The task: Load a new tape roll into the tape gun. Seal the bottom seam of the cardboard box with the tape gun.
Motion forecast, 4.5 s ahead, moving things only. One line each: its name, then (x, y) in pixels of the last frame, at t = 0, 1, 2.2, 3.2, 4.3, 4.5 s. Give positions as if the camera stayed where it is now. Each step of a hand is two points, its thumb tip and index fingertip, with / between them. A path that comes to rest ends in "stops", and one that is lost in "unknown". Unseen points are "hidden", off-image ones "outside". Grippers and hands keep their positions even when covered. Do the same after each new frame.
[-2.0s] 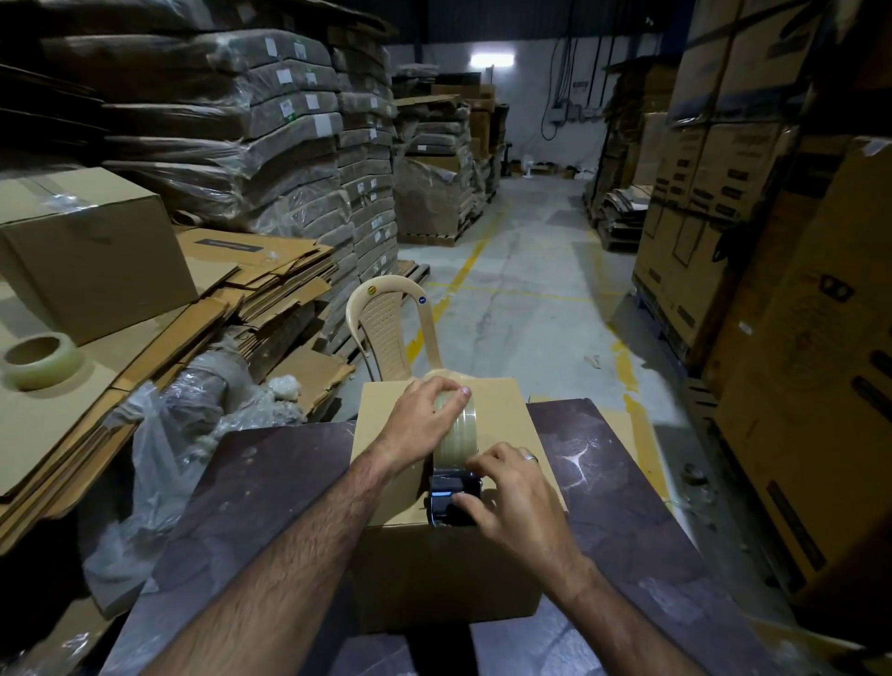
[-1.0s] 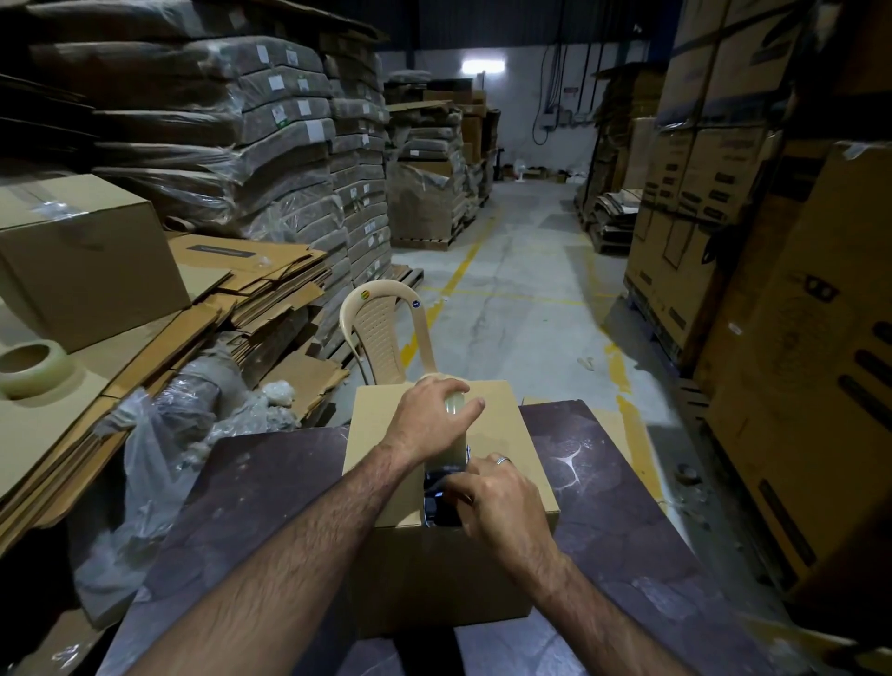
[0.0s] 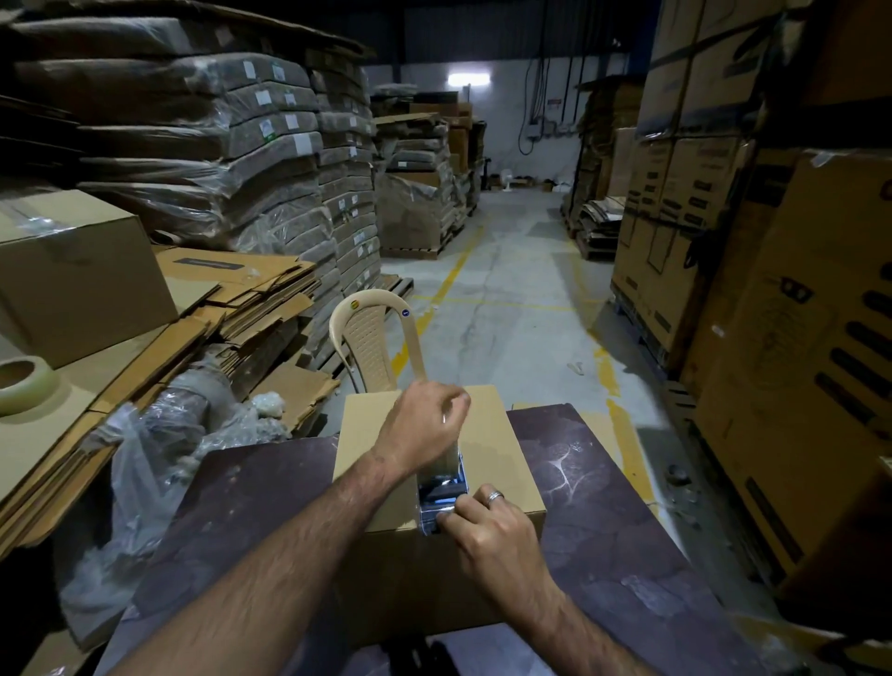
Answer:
left hand: (464, 398)/(460, 408) (455, 396)/(453, 410) (458, 407)/(434, 423) (464, 405)/(446, 415) (481, 405)/(450, 396) (484, 404)/(457, 400)
right hand: (456, 522)/(447, 525) (468, 528)/(459, 523) (459, 551)/(449, 528) (463, 521)/(449, 520) (461, 551)/(455, 556) (453, 551)/(447, 559)

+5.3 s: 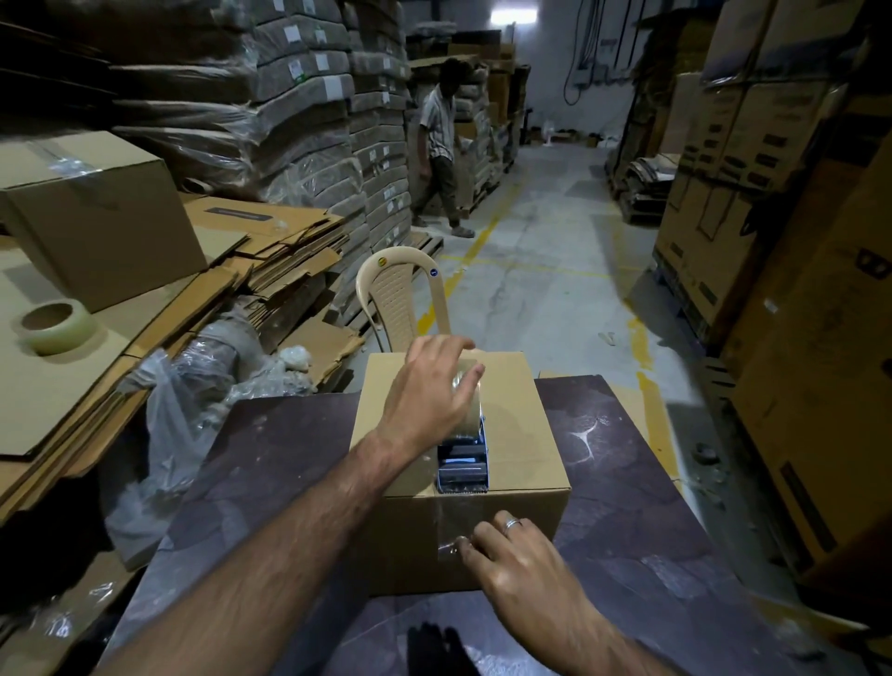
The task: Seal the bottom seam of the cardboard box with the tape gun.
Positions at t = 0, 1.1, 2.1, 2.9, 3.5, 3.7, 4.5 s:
left hand: (479, 361)/(469, 343) (449, 548)/(446, 548) (451, 553)/(447, 547) (448, 535)/(450, 519) (450, 519)/(448, 529) (454, 517)/(449, 531) (447, 526)/(451, 527)
right hand: (483, 549)/(469, 545) (481, 578)/(462, 526) (481, 536)/(477, 525) (473, 529)/(471, 530) (467, 523)/(468, 524) (470, 520)/(469, 523) (480, 532)/(480, 505)

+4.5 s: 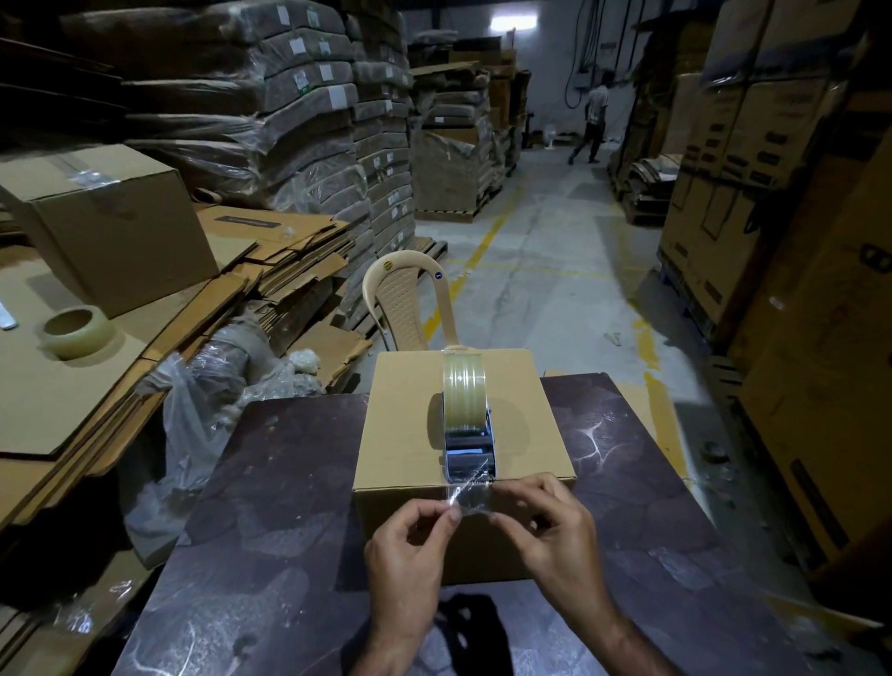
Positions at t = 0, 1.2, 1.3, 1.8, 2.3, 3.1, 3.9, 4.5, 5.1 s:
left hand: (457, 513)/(460, 513) (450, 496)/(451, 498) (454, 491)/(453, 499) (468, 500)/(447, 491) (469, 500)/(446, 488) (469, 502)/(445, 498) (454, 507)/(437, 497) (436, 430)/(431, 400) (449, 428)/(457, 397)
right hand: (489, 518)/(488, 491) (477, 504)/(487, 519) (477, 503)/(487, 520) (474, 504)/(485, 522) (477, 499)/(483, 522) (480, 498)/(514, 492) (510, 497)/(526, 494) (492, 436)/(498, 411) (481, 415)/(489, 410)

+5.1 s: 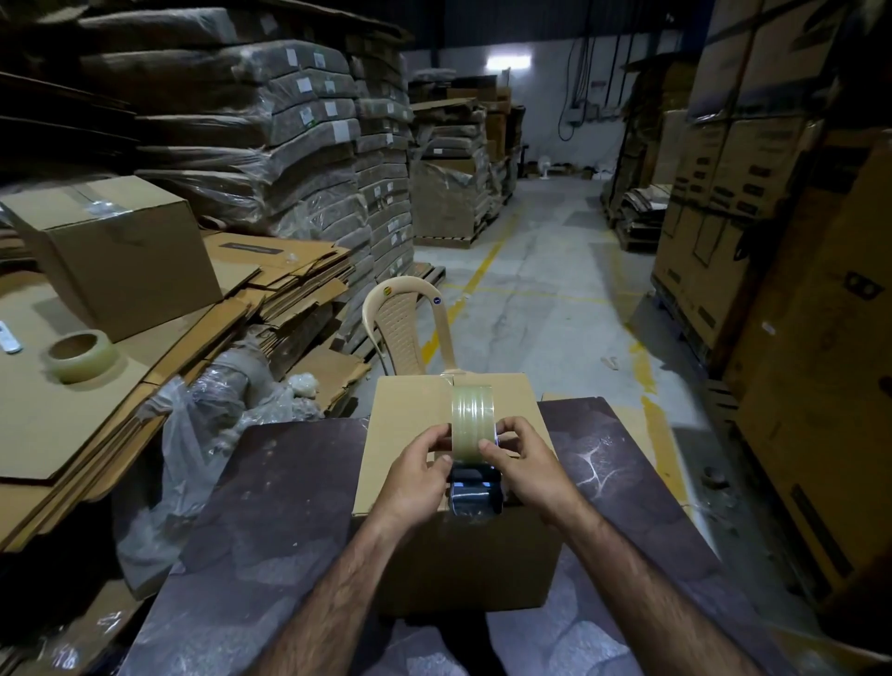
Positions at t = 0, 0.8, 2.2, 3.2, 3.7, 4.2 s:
blue tape gun with clear tape roll: (474, 449) (643, 495) (642, 581) (636, 574) (626, 579) (626, 579)
left hand: (448, 452)/(455, 421) (605, 494)/(623, 469) (624, 578)/(622, 583) (622, 554)/(625, 575) (606, 459)/(600, 486) (481, 410)/(473, 400)
right hand: (480, 439)/(487, 434) (644, 484)/(662, 485) (687, 571)/(677, 573) (677, 552)/(674, 552) (638, 463)/(633, 449) (522, 416)/(522, 394)

